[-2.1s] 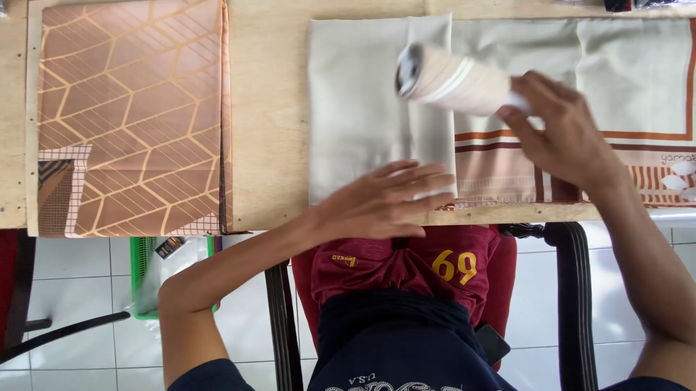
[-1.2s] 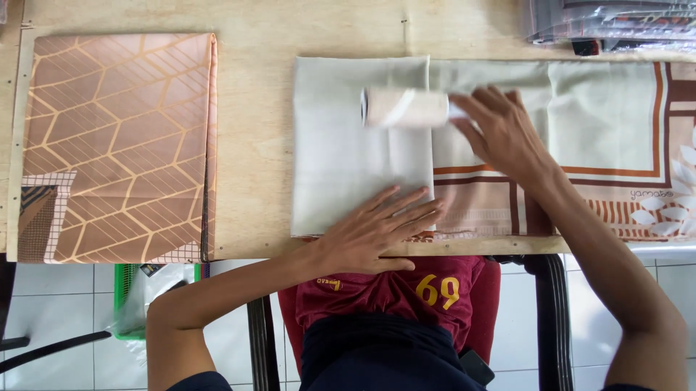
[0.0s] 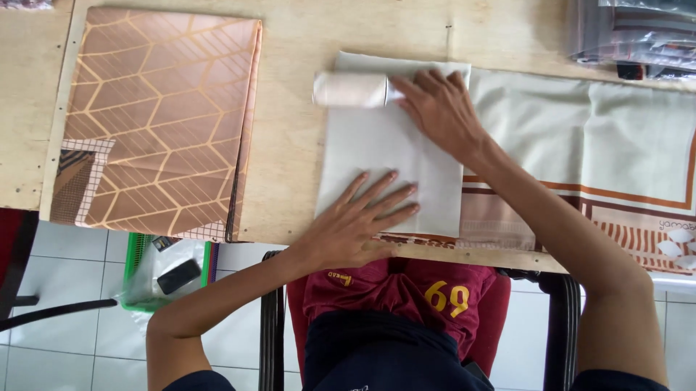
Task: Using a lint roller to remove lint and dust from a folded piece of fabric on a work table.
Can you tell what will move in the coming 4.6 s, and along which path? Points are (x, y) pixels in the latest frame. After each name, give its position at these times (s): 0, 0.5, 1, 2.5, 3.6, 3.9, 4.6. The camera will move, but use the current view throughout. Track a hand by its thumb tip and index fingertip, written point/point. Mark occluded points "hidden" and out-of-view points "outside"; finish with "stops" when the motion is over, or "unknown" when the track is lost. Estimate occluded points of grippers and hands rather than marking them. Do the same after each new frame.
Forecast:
lint roller with white handle: (357, 90) (357, 65) (352, 173) (456, 166) (454, 156) (456, 78) (449, 99)
left hand: (400, 254)/(421, 204) (372, 197)/(376, 157) (386, 111)/(393, 97) (463, 123)/(466, 108) (460, 277)/(499, 255) (452, 281)/(501, 260) (450, 279)/(500, 258)
right hand: (399, 97)/(393, 79) (402, 78)/(400, 66) (413, 174)/(389, 166) (497, 176)/(500, 166) (496, 167)/(486, 151) (491, 85)/(495, 80) (484, 111)/(486, 99)

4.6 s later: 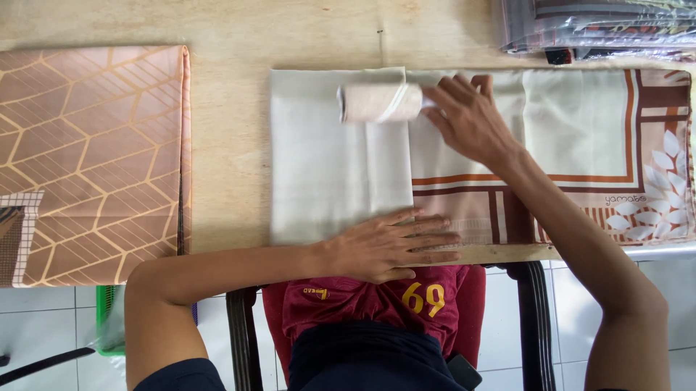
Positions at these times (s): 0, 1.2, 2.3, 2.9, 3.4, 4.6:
lint roller with white handle: (386, 102) (289, 120) (397, 90) (392, 235) (413, 179) (298, 54)
left hand: (414, 280)/(456, 254) (356, 250)/(377, 214) (373, 107)/(392, 106) (393, 125)/(412, 118) (395, 133)/(387, 137) (299, 225)/(274, 178)
right hand: (422, 109)/(422, 98) (333, 118)/(322, 103) (424, 98)/(427, 84) (434, 239)/(426, 225) (451, 193)/(452, 175) (341, 72)/(340, 55)

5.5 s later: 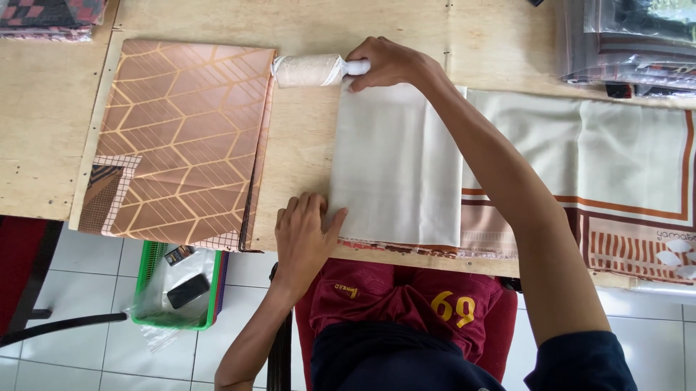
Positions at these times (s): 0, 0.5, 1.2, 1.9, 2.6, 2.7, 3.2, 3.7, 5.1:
lint roller with white handle: (315, 71) (300, 76) (575, 146) (451, 231) (458, 233) (493, 237) (472, 235) (483, 237) (465, 141)
left hand: (344, 210)/(324, 217) (332, 208)/(319, 224) (377, 142)/(356, 102) (430, 139)/(435, 99) (450, 176)/(464, 129) (450, 176)/(464, 129) (453, 177)/(465, 129) (450, 176)/(463, 130) (444, 169)/(450, 118)
right hand: (355, 91)/(356, 85) (340, 83)/(352, 81) (575, 218)/(606, 201) (446, 288)/(440, 276) (452, 293)/(439, 282) (480, 299)/(471, 284) (464, 295)/(451, 286) (475, 298)/(464, 287) (461, 193)/(467, 183)

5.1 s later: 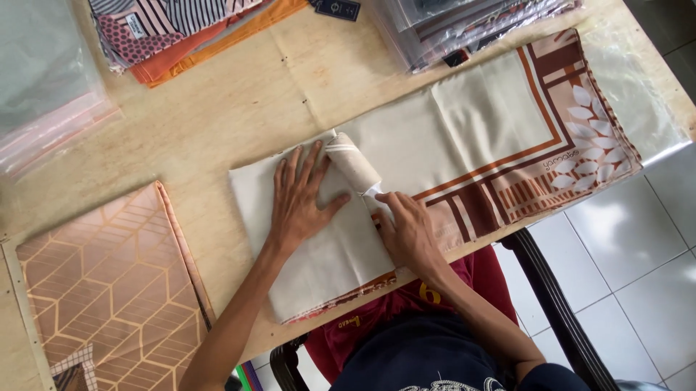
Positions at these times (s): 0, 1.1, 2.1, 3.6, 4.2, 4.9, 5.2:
lint roller with white handle: (355, 166) (392, 124) (443, 107) (382, 149) (421, 135) (382, 181) (452, 145)
right hand: (377, 210)/(376, 199) (401, 172)/(405, 156) (450, 152)/(453, 139) (400, 198)/(398, 186) (425, 189)/(429, 178) (400, 229)/(401, 220) (457, 196)/(461, 182)

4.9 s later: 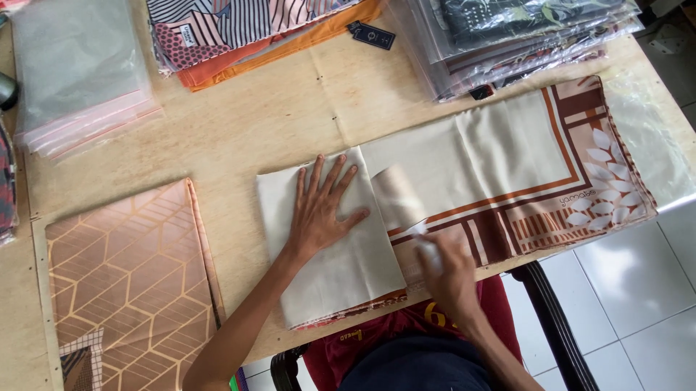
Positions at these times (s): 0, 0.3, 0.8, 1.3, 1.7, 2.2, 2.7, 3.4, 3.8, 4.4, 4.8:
lint roller with white handle: (401, 201) (473, 173) (441, 193) (408, 219) (419, 225) (467, 221) (503, 223) (442, 250) (528, 231) (542, 230) outside
left hand: (370, 214)/(356, 168) (369, 216)/(357, 170) (370, 216)/(358, 169) (371, 216)/(358, 168) (372, 217)/(359, 168) (379, 239)/(359, 168) (380, 239)/(359, 168) (380, 239)/(359, 169) (380, 240)/(359, 169) (377, 240)/(358, 169) (376, 236)/(360, 165)
right hand: (416, 249)/(417, 241) (474, 223)/(479, 209) (445, 243)/(449, 228) (422, 267)/(421, 254) (433, 283)/(436, 268) (466, 276)/(472, 264) (497, 277)/(506, 263) (446, 306)/(451, 292) (518, 285)/(525, 272) (532, 281)/(547, 269) (646, 234)/(654, 236)

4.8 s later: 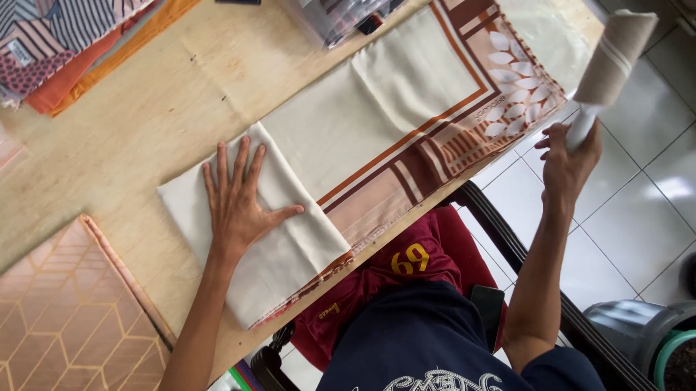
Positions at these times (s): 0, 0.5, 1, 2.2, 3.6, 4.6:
lint roller with white handle: (612, 65) (543, 31) (529, 41) outside (467, 19) (365, 202)
left hand: (304, 211)/(260, 144) (304, 210)/(263, 144) (307, 208)/(264, 143) (305, 208)/(266, 146) (330, 225)/(300, 163) (333, 235)/(279, 157)
right hand: (557, 125)/(563, 125) (544, 81)/(561, 84) (545, 90)/(555, 91) (489, 18)/(495, 15) (483, 48)/(490, 46) (396, 257)/(385, 250)

